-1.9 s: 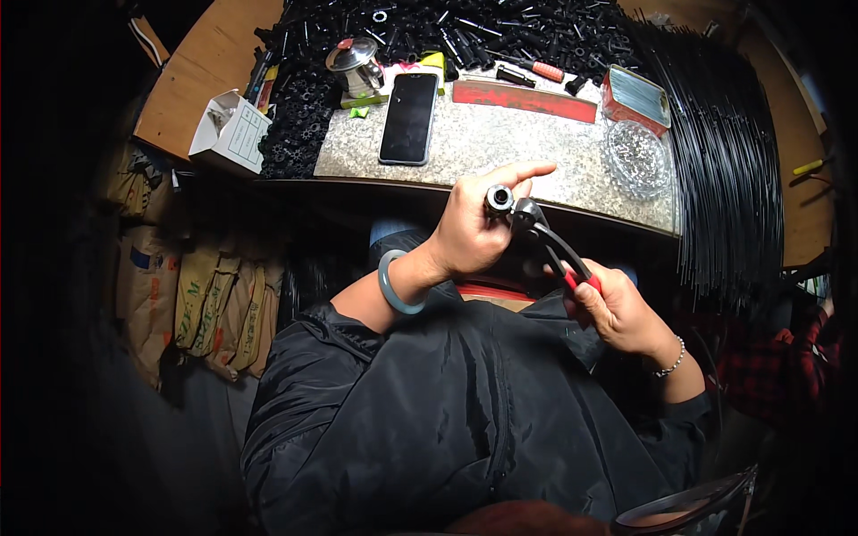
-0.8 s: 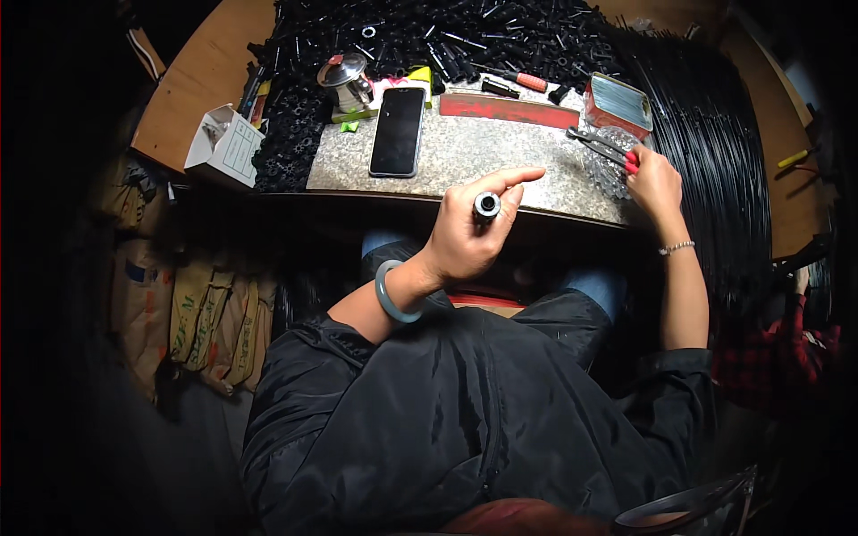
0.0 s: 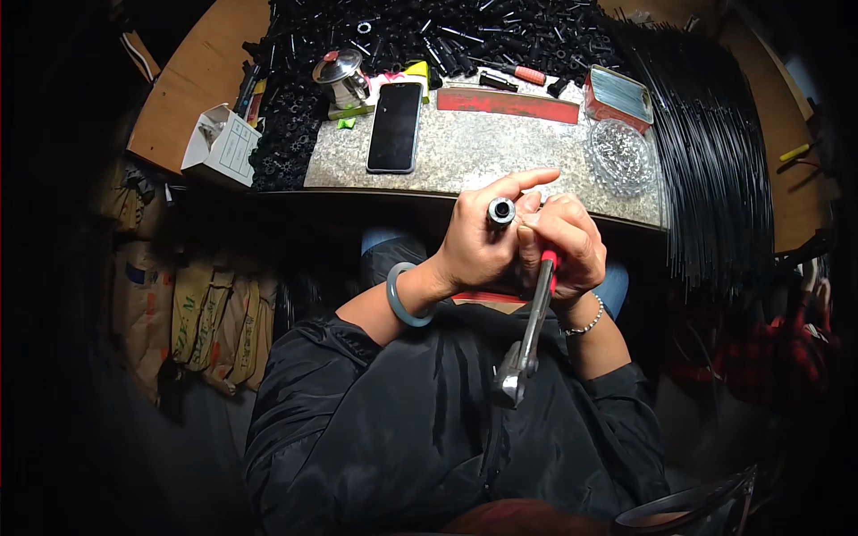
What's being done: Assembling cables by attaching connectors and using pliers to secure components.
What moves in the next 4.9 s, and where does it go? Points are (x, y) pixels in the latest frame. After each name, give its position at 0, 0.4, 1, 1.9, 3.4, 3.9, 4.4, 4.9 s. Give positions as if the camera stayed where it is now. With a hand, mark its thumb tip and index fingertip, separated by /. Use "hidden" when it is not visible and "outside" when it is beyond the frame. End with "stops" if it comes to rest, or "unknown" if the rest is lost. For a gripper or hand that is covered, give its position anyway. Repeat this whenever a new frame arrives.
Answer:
red-handled pliers: (534, 322) (534, 317) (562, 184) (537, 231) (574, 192) stops
black rod assembly with cylindrical connector: (500, 216) (498, 214) (464, 189) (477, 183) (299, 189) (347, 314) hidden hidden
left hand: (545, 216)/(546, 173) (544, 215)/(548, 170) (493, 170)/(515, 150) (505, 164)/(531, 155) (295, 218)/(271, 194) (359, 366)/(341, 359) (369, 303)/(356, 289) (387, 252)/(386, 238)
right hand: (504, 234)/(529, 216) (502, 225)/(527, 213) (564, 248)/(549, 220) (558, 278)/(554, 264) (572, 285)/(585, 278) (567, 302)/(586, 291) (541, 323)/(560, 313) (699, 163)/(708, 163)

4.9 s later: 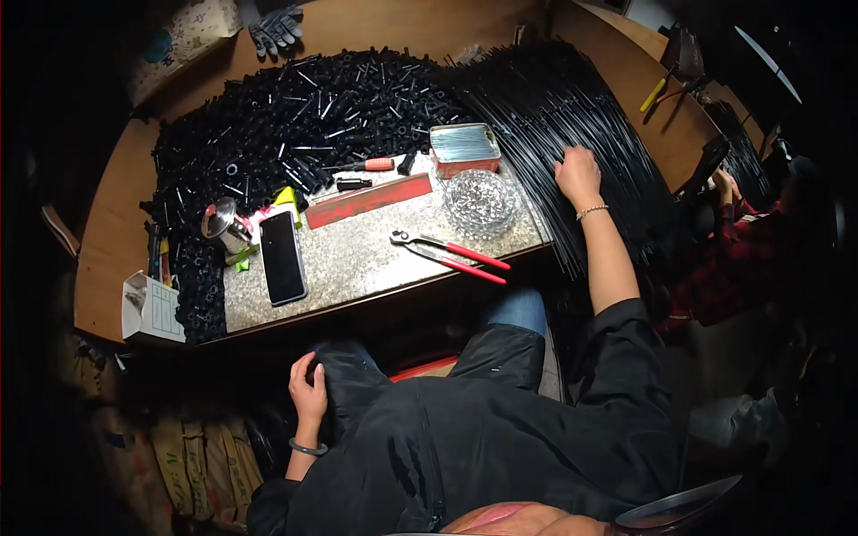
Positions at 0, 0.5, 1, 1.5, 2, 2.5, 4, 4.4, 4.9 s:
bundle of thin black rods: hidden hidden hidden hidden (574, 85) (496, 58) (255, 207) (317, 223) (303, 247)
left hand: (318, 367)/(312, 355) (328, 364)/(322, 351) (340, 362)/(335, 349) (349, 359)/(345, 346) (356, 359)/(353, 345) (433, 238)/(381, 168) (249, 179)/(262, 153) (345, 207)/(345, 159) (317, 225)/(322, 209)
right hand: (560, 163)/(568, 158) (565, 150)/(568, 142) (573, 149)/(577, 142) (601, 137)/(599, 139) (610, 124)/(617, 122) (554, 101)/(572, 104) (602, 235)/(595, 247) (501, 265)/(488, 250) (561, 184)/(568, 178)

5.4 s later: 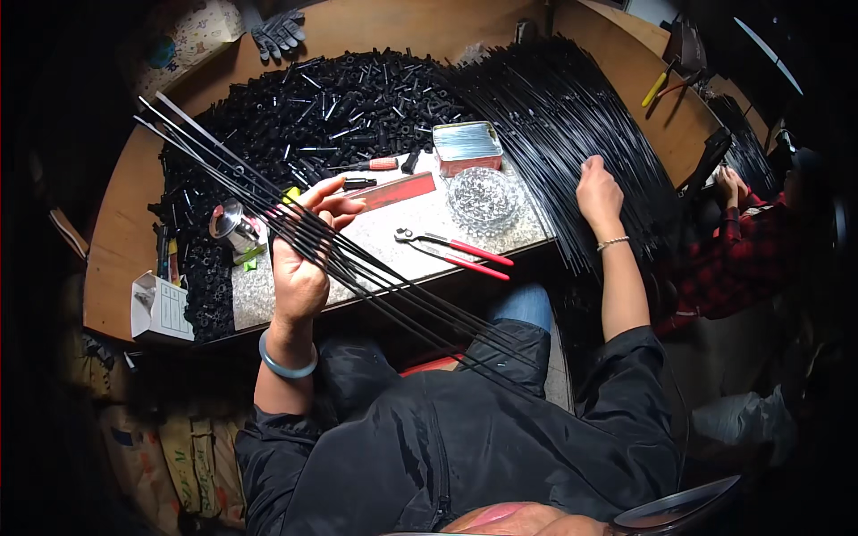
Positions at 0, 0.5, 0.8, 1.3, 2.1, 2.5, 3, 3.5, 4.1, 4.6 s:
bundle of thin black rods: (311, 234) (369, 210) (354, 210) (360, 217) (369, 200) (379, 242) (399, 281) (396, 284) (405, 285) (404, 287)
thin black rod: hidden (420, 190) (380, 210) hidden hidden hidden hidden hidden hidden hidden
left hand: (326, 213)/(337, 177) (392, 196)/(386, 150) (371, 225)/(382, 191) (383, 222)/(395, 191) (370, 180)/(378, 159) (415, 282)/(419, 220) (402, 298)/(437, 281) stops
right hand: (583, 165)/(588, 173) (469, 227)/(456, 215) (453, 263)/(437, 255) (450, 285)/(439, 245) (460, 304)/(454, 309) (435, 295)/(434, 294) (462, 266)/(460, 253) (442, 154)/(447, 143) (379, 213)/(389, 216) (400, 223)/(390, 217)

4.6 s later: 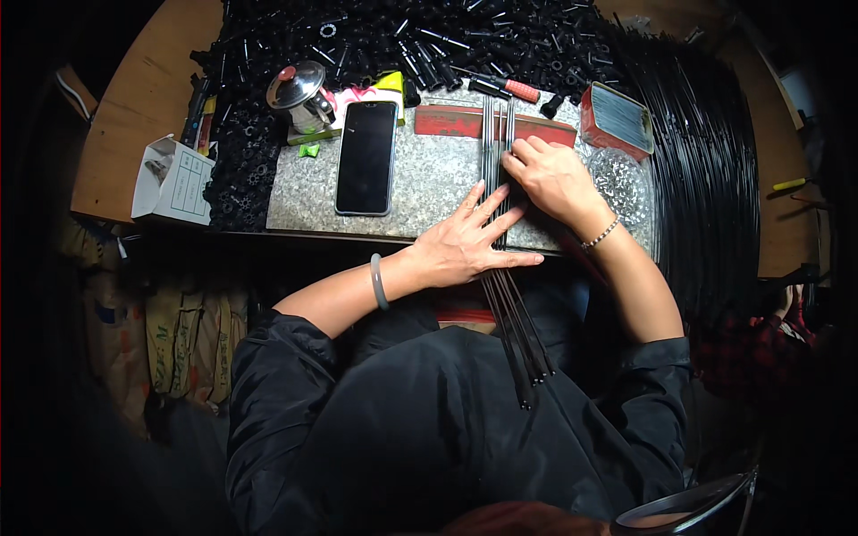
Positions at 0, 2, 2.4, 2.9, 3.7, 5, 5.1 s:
bundle of thin black rods: (499, 248) (488, 215) (486, 214) (490, 211) (494, 225) (494, 238) (494, 237)
thin black rod: (511, 167) (550, 345) hidden hidden hidden hidden hidden
left hand: (495, 252)/(543, 257) (483, 252)/(520, 246) (480, 253)/(521, 248) (493, 256)/(532, 245) (503, 260)/(543, 251) stops
right hand: (522, 172)/(512, 160) (548, 358)/(550, 360) (595, 341)/(593, 340) (671, 200)/(675, 203) (753, 125)/(749, 129) (589, 224)/(594, 211) (603, 200)/(608, 189)

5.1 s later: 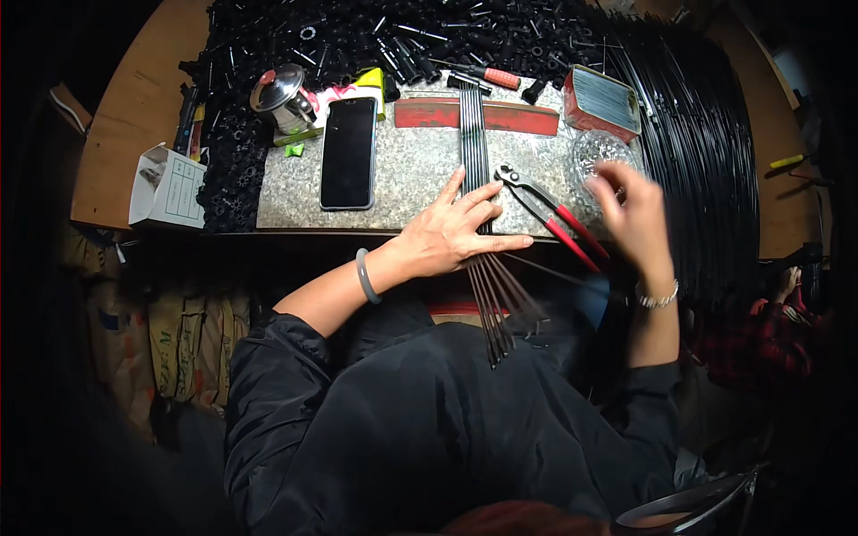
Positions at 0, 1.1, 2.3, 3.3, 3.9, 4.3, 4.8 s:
bundle of thin black rods: (479, 225) (480, 241) (481, 243) hidden (482, 243) stops
short thin metal wire: hidden hidden (501, 99) (496, 102) (490, 101) (485, 101) (475, 98)
right hand: (588, 183)/(594, 172) (605, 84)/(605, 80) (516, 100)/(522, 100) (512, 99)/(514, 99) (503, 99)/(504, 95) (500, 98)/(502, 96) (494, 98)/(495, 94)

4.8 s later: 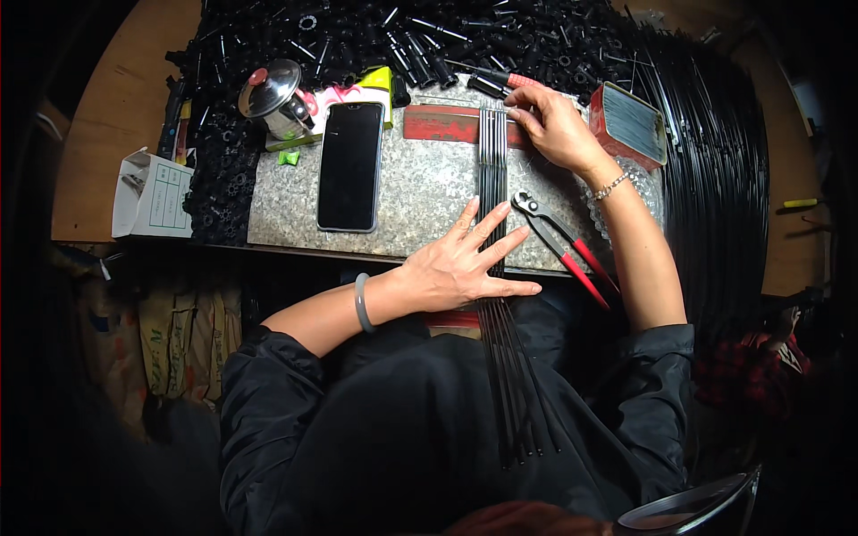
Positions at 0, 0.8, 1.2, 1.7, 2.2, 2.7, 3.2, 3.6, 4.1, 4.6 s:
short thin metal wire: (491, 109) (471, 106) hidden hidden hidden hidden hidden hidden hidden hidden
short thin metal wire: hidden hidden hidden (523, 92) (509, 105) (503, 105) (503, 106) (499, 106) (492, 106) (488, 105)
right hand: (512, 110)/(514, 105) (507, 98)/(504, 87) (621, 123)/(628, 121) (551, 99)/(553, 95) (526, 104)/(532, 108) (522, 105)/(527, 108) (519, 105)/(525, 111) (522, 105)/(524, 110) (515, 106)/(520, 108) (510, 102)/(513, 105)

